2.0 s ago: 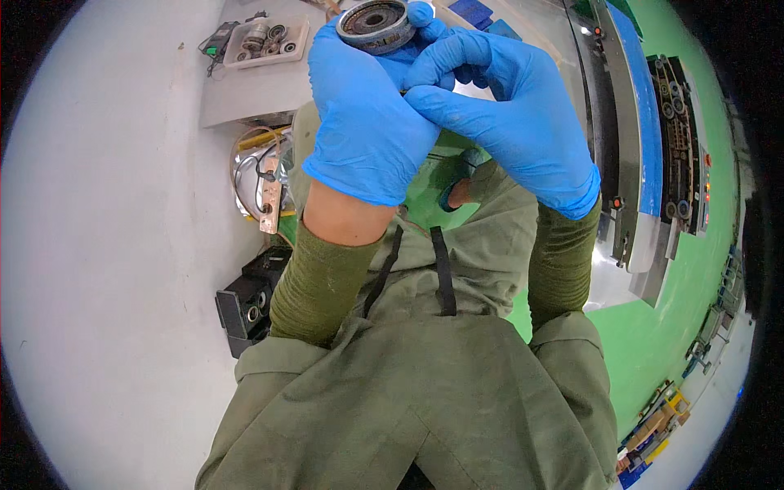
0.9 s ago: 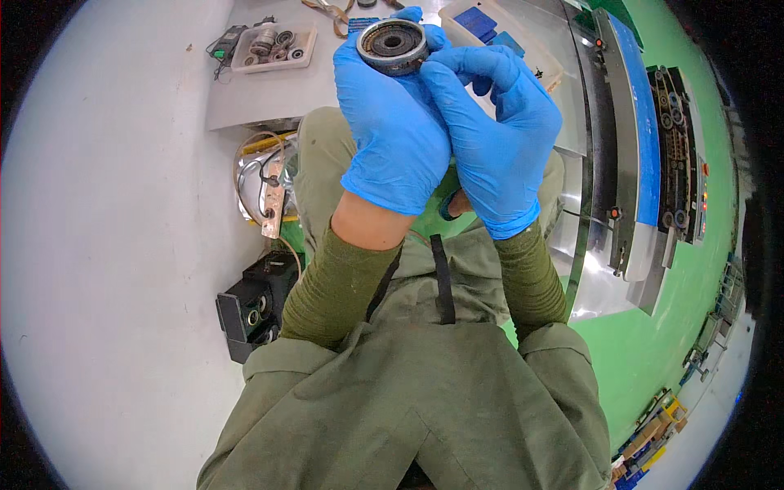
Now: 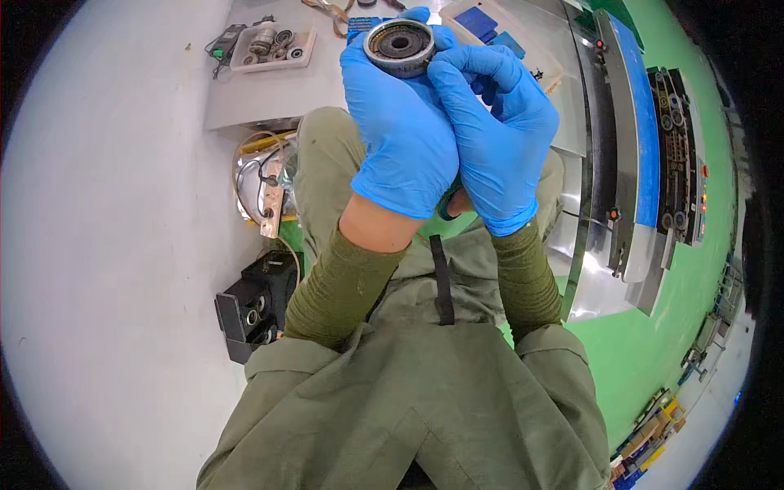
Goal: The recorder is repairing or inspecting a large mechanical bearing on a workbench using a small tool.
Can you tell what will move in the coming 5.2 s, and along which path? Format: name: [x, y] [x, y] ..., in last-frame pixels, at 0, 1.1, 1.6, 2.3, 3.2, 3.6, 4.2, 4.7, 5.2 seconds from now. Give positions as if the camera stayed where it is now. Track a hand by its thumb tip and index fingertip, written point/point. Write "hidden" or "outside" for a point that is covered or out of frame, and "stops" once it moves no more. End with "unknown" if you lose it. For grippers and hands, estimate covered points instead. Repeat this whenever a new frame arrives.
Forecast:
round metal bearing wheel: [399, 45] [395, 47] [354, 59] [349, 71] [397, 78] [389, 68] [382, 50] [374, 51] [329, 56]
small black-handled screwdriver: hidden hidden hidden hidden [425, 52] [423, 38] [407, 46] stops
left hand: [369, 35]/[412, 17] [363, 37]/[411, 20] [338, 47]/[367, 34] [329, 60]/[359, 49] [377, 60]/[417, 59] [372, 52]/[409, 50] [362, 41]/[400, 33] [363, 38]/[392, 30] [319, 47]/[339, 39]
right hand: [438, 75]/[447, 67] [428, 71]/[447, 63] [467, 82]/[472, 75] [431, 59]/[432, 54] [461, 61]/[448, 48] [458, 49]/[447, 38] [431, 63]/[427, 49] [430, 66]/[426, 52] [420, 60]/[420, 51]

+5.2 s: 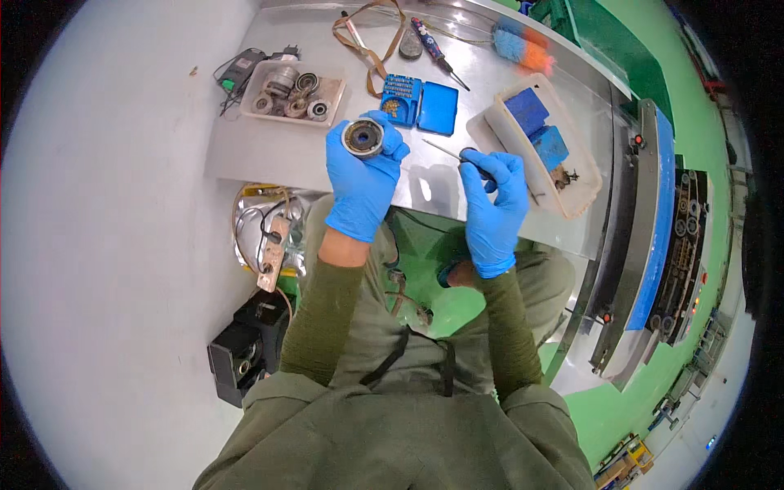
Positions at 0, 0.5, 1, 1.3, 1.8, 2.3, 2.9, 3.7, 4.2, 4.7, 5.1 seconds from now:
round metal bearing wheel: [363, 137] [372, 119] [373, 125] [370, 123] [370, 122] [370, 120] [369, 117] [371, 115] [376, 111] [376, 110] [394, 88]
small black-handled screwdriver: [458, 157] [437, 152] stops
left hand: [352, 122]/[378, 117] [355, 105]/[384, 104] [358, 109]/[383, 110] [355, 109]/[381, 107] [355, 109]/[380, 105] [352, 112]/[378, 103] [351, 108]/[380, 100] [353, 106]/[382, 97] [358, 102]/[386, 94] [355, 102]/[386, 91] [360, 82]/[393, 55]
right hand: [467, 169]/[470, 158] [442, 139]/[447, 129] [419, 80]/[419, 78] [418, 79]/[419, 79] [416, 80]/[423, 78] [398, 135]/[401, 131] [391, 132]/[395, 125] [387, 127]/[397, 120] [390, 127]/[412, 109] [396, 129]/[411, 108] [421, 117]/[412, 83]

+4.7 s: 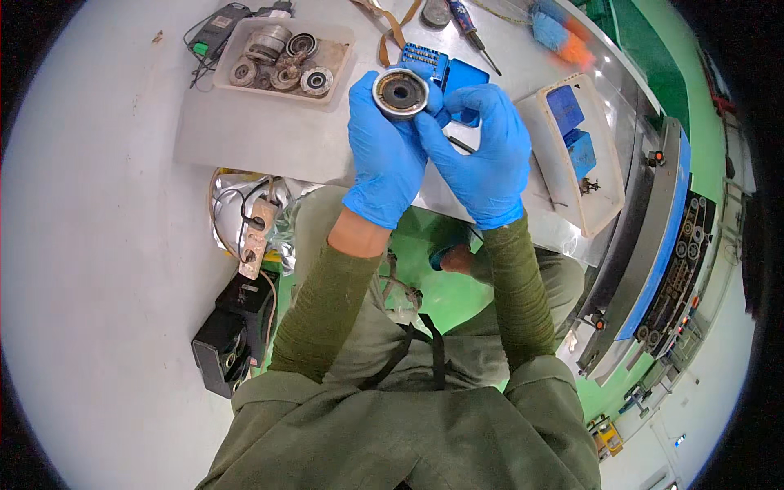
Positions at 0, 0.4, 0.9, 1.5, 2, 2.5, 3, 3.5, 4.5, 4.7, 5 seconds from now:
round metal bearing wheel: [401, 93] [452, 81] [525, 102] [591, 134] [626, 193] [624, 248] [446, 100] [452, 126] [505, 256] [514, 261] [519, 268]
small black-handled screwdriver: [452, 140] [452, 140] [452, 140] [452, 140] [452, 140] [452, 140] [452, 140] [473, 168] [557, 324] [562, 324] [564, 325]
left hand: [372, 79]/[417, 71] [400, 63]/[451, 32] [457, 83]/[521, 21] [501, 85]/[610, 65] [531, 122]/[657, 124] [551, 164]/[679, 181] [405, 66]/[489, 71] [410, 92]/[472, 105] [485, 214]/[534, 238] [499, 223]/[546, 244] [504, 229]/[551, 245]
right hand: [425, 124]/[451, 101] [478, 128]/[491, 87] [536, 144]/[578, 117] [581, 176]/[651, 178] [617, 232]/[702, 237] [614, 277]/[677, 309] [501, 155]/[512, 142] [454, 135]/[455, 128] [552, 312]/[564, 300] [556, 315]/[567, 305] [558, 314]/[569, 308]

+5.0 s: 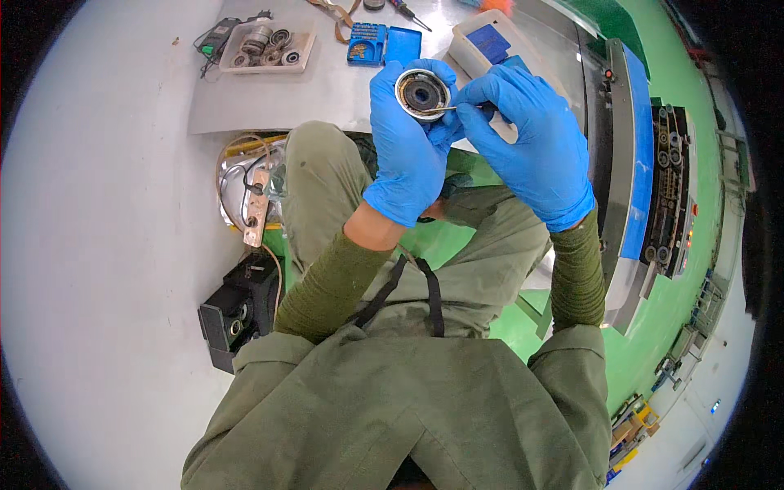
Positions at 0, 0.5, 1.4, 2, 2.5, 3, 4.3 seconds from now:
left hand: [396, 68]/[436, 69] [391, 68]/[431, 68] [390, 73]/[424, 75] [385, 67]/[423, 69] [386, 70]/[425, 75] [387, 75]/[420, 77] [391, 72]/[431, 75]
right hand: [466, 112]/[475, 106] [458, 114]/[468, 107] [462, 123]/[472, 116] [463, 122]/[471, 116] [459, 126]/[470, 118] [456, 127]/[462, 119] [460, 122]/[472, 116]

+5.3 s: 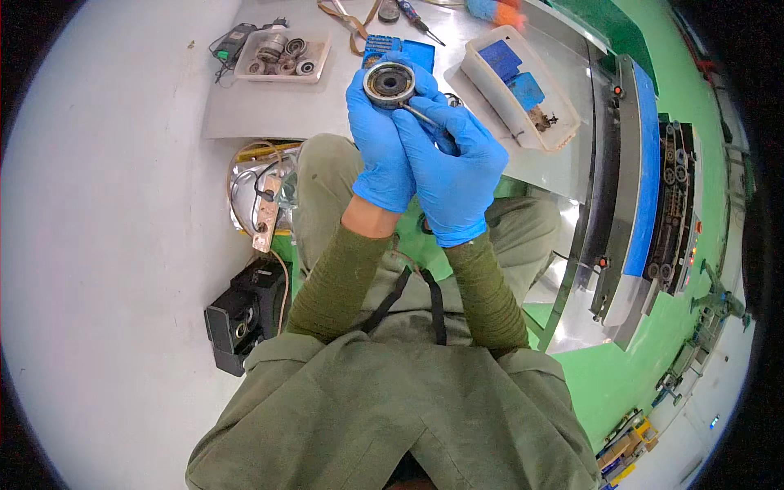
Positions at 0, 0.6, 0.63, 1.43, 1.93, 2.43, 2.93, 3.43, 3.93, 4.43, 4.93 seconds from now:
round metal bearing wheel: [390, 85] [374, 80] [373, 80] [361, 81] [349, 82] [343, 82] [345, 83] [342, 87] stops
small black-handled screwdriver: [424, 118] [416, 107] [417, 106] [397, 48] hidden hidden hidden [419, 102] stops
left hand: [369, 72]/[405, 66] [344, 69]/[378, 55] [343, 69]/[377, 56] [343, 70]/[370, 65] [334, 73]/[357, 68] [328, 73]/[351, 67] [331, 73]/[353, 67] [332, 75]/[351, 74] [330, 72]/[349, 80] [324, 77]/[352, 79] [324, 79]/[352, 80]
right hand: [404, 123]/[416, 110] [390, 107]/[400, 98] [390, 107]/[401, 99] [386, 55]/[395, 55] [373, 49]/[396, 55] [386, 56]/[408, 54] [413, 101]/[422, 103] [431, 92]/[436, 90] [415, 62]/[418, 60] [399, 68]/[395, 57] [387, 71]/[385, 59]

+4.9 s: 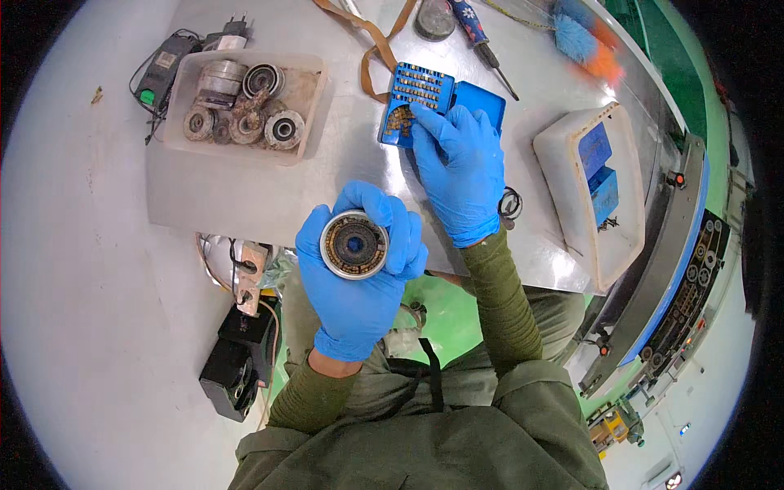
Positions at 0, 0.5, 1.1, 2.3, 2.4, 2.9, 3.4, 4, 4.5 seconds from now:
round metal bearing wheel: [354, 245] [354, 244] [357, 241] [345, 232] [329, 221] [381, 274] [434, 484] outside [489, 468]
left hand: [316, 200]/[372, 221] [313, 199]/[370, 221] [320, 198]/[374, 219] [319, 193]/[363, 208] [305, 194]/[348, 200] [359, 242]/[415, 252] [410, 488]/outside outside [467, 475]/[523, 476]
right hand: [420, 136]/[419, 112] [438, 121]/[443, 96] [444, 70]/[447, 60] [438, 76]/[448, 71] [449, 131]/[456, 122] [428, 386]/[427, 388] outside outside outside

